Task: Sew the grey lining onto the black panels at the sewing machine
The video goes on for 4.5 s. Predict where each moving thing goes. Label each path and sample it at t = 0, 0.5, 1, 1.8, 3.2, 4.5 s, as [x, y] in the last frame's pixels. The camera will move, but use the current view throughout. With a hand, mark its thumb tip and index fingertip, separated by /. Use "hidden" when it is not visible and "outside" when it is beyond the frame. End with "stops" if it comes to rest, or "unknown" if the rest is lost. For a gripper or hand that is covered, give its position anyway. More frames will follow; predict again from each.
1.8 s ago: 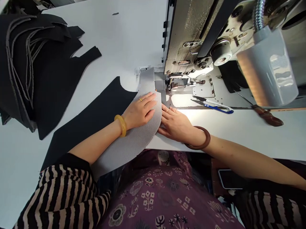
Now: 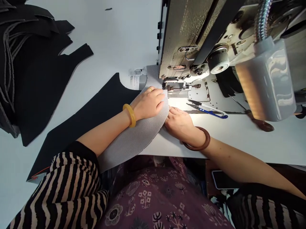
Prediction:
grey lining piece: [139, 134] [139, 130] [138, 130] [133, 106] [139, 90] [143, 88]
black fabric panel: [87, 120] [87, 118] [88, 115] [98, 113] [108, 138] [113, 137]
left hand: [162, 100]/[163, 99] [161, 99]/[162, 98] [164, 105]/[161, 101] [148, 122]/[162, 115] [152, 112]/[159, 104] [159, 114]/[160, 108]
right hand: [164, 117]/[162, 116] [161, 118]/[160, 118] [162, 119]/[158, 117] [157, 128]/[148, 125] [155, 125]/[150, 115] [157, 134]/[151, 118]

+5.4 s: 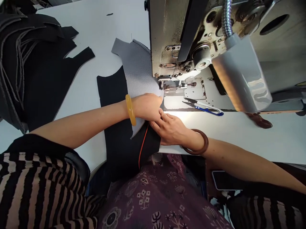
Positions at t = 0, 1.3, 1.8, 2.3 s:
grey lining piece: [141, 83] [141, 70] [141, 64] [137, 60]
black fabric panel: [122, 134] [125, 108] [126, 103] [128, 99]
left hand: [155, 113]/[157, 108] [155, 111]/[153, 114] [154, 105]/[151, 112] [155, 98]/[153, 103]
right hand: [154, 140]/[148, 121] [152, 132]/[148, 125] [151, 127]/[148, 119] [154, 118]/[150, 109]

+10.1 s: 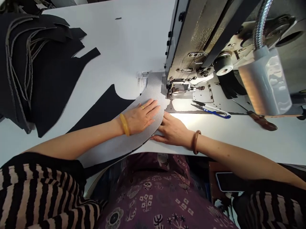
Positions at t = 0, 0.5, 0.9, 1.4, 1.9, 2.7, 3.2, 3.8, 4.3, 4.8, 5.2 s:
grey lining piece: [131, 135] [134, 144] [136, 141] [136, 140] [144, 132] [144, 129] [138, 116] [138, 108] [140, 103] [139, 98] [143, 95]
black fabric panel: [91, 121] [88, 129] [90, 128] [91, 127] [97, 120] [96, 116] [102, 114] [108, 112] [110, 109] [113, 123] [115, 134]
left hand: [154, 119]/[159, 108] [157, 115]/[156, 111] [157, 112]/[158, 106] [157, 111]/[158, 107] [168, 104]/[168, 100] [167, 103]/[168, 99] [166, 125]/[166, 112] [157, 123]/[164, 116] [159, 115]/[163, 112] [159, 111]/[164, 106] [159, 114]/[167, 103]
right hand: [151, 138]/[152, 127] [153, 134]/[154, 128] [157, 130]/[156, 130] [159, 127]/[157, 129] [169, 120]/[166, 121] [166, 120]/[163, 120] [162, 121]/[161, 122] [161, 126]/[155, 120] [164, 122]/[156, 119] [163, 121]/[156, 116] [161, 122]/[156, 115]

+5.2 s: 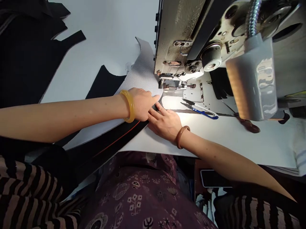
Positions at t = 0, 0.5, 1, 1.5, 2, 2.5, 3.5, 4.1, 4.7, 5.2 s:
grey lining piece: [129, 89] [133, 88] [136, 85] [137, 82] [138, 75] [139, 68] [140, 61] [138, 46] [133, 37] [132, 29]
black fabric panel: [96, 130] [94, 133] [99, 138] [105, 136] [114, 131] [120, 127] [123, 105] [125, 96] [127, 89] [132, 103]
left hand: [145, 111]/[156, 100] [150, 112]/[155, 102] [152, 112]/[155, 105] [151, 113]/[157, 102] [153, 113]/[155, 109] [151, 112]/[153, 112] [150, 106]/[150, 110] [151, 102]/[151, 105] [152, 94]/[151, 97] [151, 91]/[154, 92]
right hand: [148, 120]/[144, 112] [150, 121]/[145, 113] [152, 122]/[145, 114] [153, 126]/[145, 115] [151, 132]/[144, 120] [146, 149]/[143, 128] [147, 138]/[144, 131] [148, 124]/[145, 118] [150, 121]/[145, 115] [152, 119]/[145, 111]

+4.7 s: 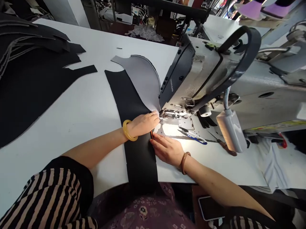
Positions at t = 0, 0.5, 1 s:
black fabric panel: [134, 116] [137, 128] [136, 136]

